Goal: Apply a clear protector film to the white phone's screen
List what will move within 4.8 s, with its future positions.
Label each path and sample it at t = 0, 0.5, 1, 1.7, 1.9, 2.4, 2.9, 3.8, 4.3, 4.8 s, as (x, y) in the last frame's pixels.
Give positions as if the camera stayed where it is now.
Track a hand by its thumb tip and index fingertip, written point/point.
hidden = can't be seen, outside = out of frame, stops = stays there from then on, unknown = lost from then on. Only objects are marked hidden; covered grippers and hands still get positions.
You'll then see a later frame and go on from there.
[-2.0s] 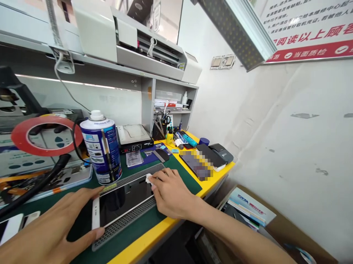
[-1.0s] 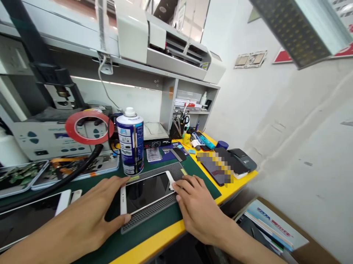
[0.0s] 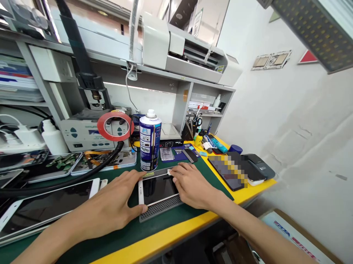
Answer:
small white cleaning wipe: (169, 172) (170, 172) (177, 170) (151, 179) (173, 172) (158, 176) (157, 178) (145, 191) (137, 199) (138, 200)
left hand: (146, 202)/(148, 174) (146, 204)/(147, 175) (146, 204)/(147, 174) (146, 206)/(144, 173) (146, 207)/(144, 173) (146, 206)/(144, 173) (146, 208)/(143, 172) (142, 210)/(144, 172) (140, 220)/(150, 176) (138, 222)/(147, 177)
right hand: (176, 178)/(169, 173) (175, 180)/(169, 175) (182, 177)/(174, 172) (156, 189)/(151, 182) (178, 177)/(172, 174) (164, 187)/(161, 181) (165, 186)/(160, 177) (140, 199)/(134, 185) (143, 220)/(133, 207) (146, 226)/(131, 213)

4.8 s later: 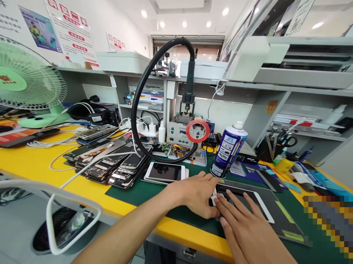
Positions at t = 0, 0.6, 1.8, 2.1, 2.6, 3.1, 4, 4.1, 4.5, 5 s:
small white cleaning wipe: (214, 197) (215, 202) (262, 213) (259, 202) (264, 214) (258, 194) (261, 197) (261, 197) (264, 197) (265, 202)
left hand: (221, 216)/(224, 182) (213, 205)/(226, 181) (224, 202)/(222, 179) (224, 202)/(222, 180) (223, 201)/(221, 179) (223, 199)/(219, 177) (221, 202)/(219, 177) stops
right hand: (222, 225)/(208, 205) (216, 229)/(214, 203) (267, 238)/(256, 213) (266, 218)/(254, 201) (275, 237)/(260, 213) (262, 208)/(254, 192) (283, 201)/(268, 189) (281, 202)/(269, 191) (274, 197)/(271, 205) (277, 200)/(274, 208)

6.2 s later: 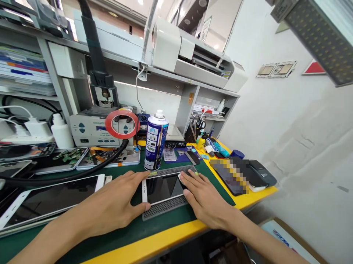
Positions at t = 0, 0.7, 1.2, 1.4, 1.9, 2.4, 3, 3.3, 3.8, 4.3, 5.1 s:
small white cleaning wipe: (180, 177) (181, 174) (182, 183) (180, 173) (178, 174) (175, 175) (176, 173) (175, 189) (178, 187) (180, 185) (150, 194)
left hand: (148, 201)/(150, 172) (148, 202)/(149, 172) (149, 202)/(150, 172) (149, 201)/(150, 172) (140, 202)/(147, 171) (149, 205)/(149, 170) (148, 205)/(149, 171) (148, 205)/(149, 170) (148, 204)/(148, 170) stops
right hand: (185, 192)/(178, 177) (183, 186)/(179, 173) (184, 205)/(180, 182) (180, 191)/(179, 174) (139, 206)/(143, 181) (171, 194)/(173, 175) (178, 185)/(173, 172) (184, 210)/(173, 189) unknown

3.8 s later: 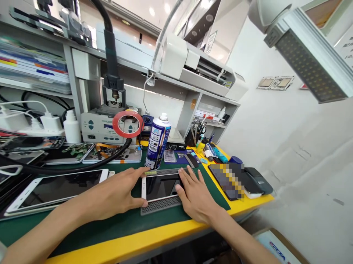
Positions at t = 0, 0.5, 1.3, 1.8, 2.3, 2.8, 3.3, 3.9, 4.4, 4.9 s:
small white cleaning wipe: (176, 186) (179, 184) (150, 190) (165, 174) (155, 181) (143, 191) (181, 186) (164, 173) (146, 179) (157, 187)
left hand: (147, 199)/(149, 168) (147, 198)/(149, 169) (147, 198)/(149, 169) (145, 202)/(149, 171) (140, 199)/(148, 169) (136, 201)/(148, 173) (140, 200)/(148, 171) stops

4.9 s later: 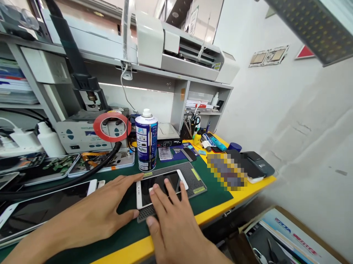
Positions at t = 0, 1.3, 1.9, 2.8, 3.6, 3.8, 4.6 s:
small white cleaning wipe: (151, 191) (177, 172) (175, 172) (172, 172) hidden hidden (134, 200)
right hand: (149, 220)/(148, 192) (178, 189)/(176, 173) (171, 183)/(173, 169) (173, 185)/(171, 171) (132, 199)/(134, 180) (130, 201)/(131, 182) (126, 235)/(130, 202)

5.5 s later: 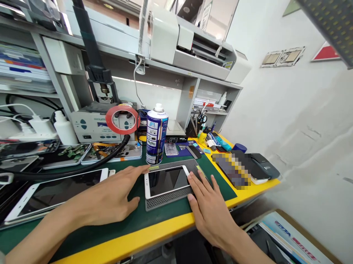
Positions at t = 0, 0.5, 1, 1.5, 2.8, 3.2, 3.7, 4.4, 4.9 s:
small white cleaning wipe: (149, 189) (151, 189) (171, 177) (185, 168) (147, 176) (166, 172) (184, 168) (172, 177) (161, 185)
right hand: (190, 196)/(186, 177) (150, 222)/(149, 190) (149, 190)/(153, 171) (184, 185)/(183, 169) (136, 209)/(143, 181) (161, 188)/(164, 169) (181, 185)/(183, 169) (138, 206)/(146, 178) (158, 217)/(157, 188)

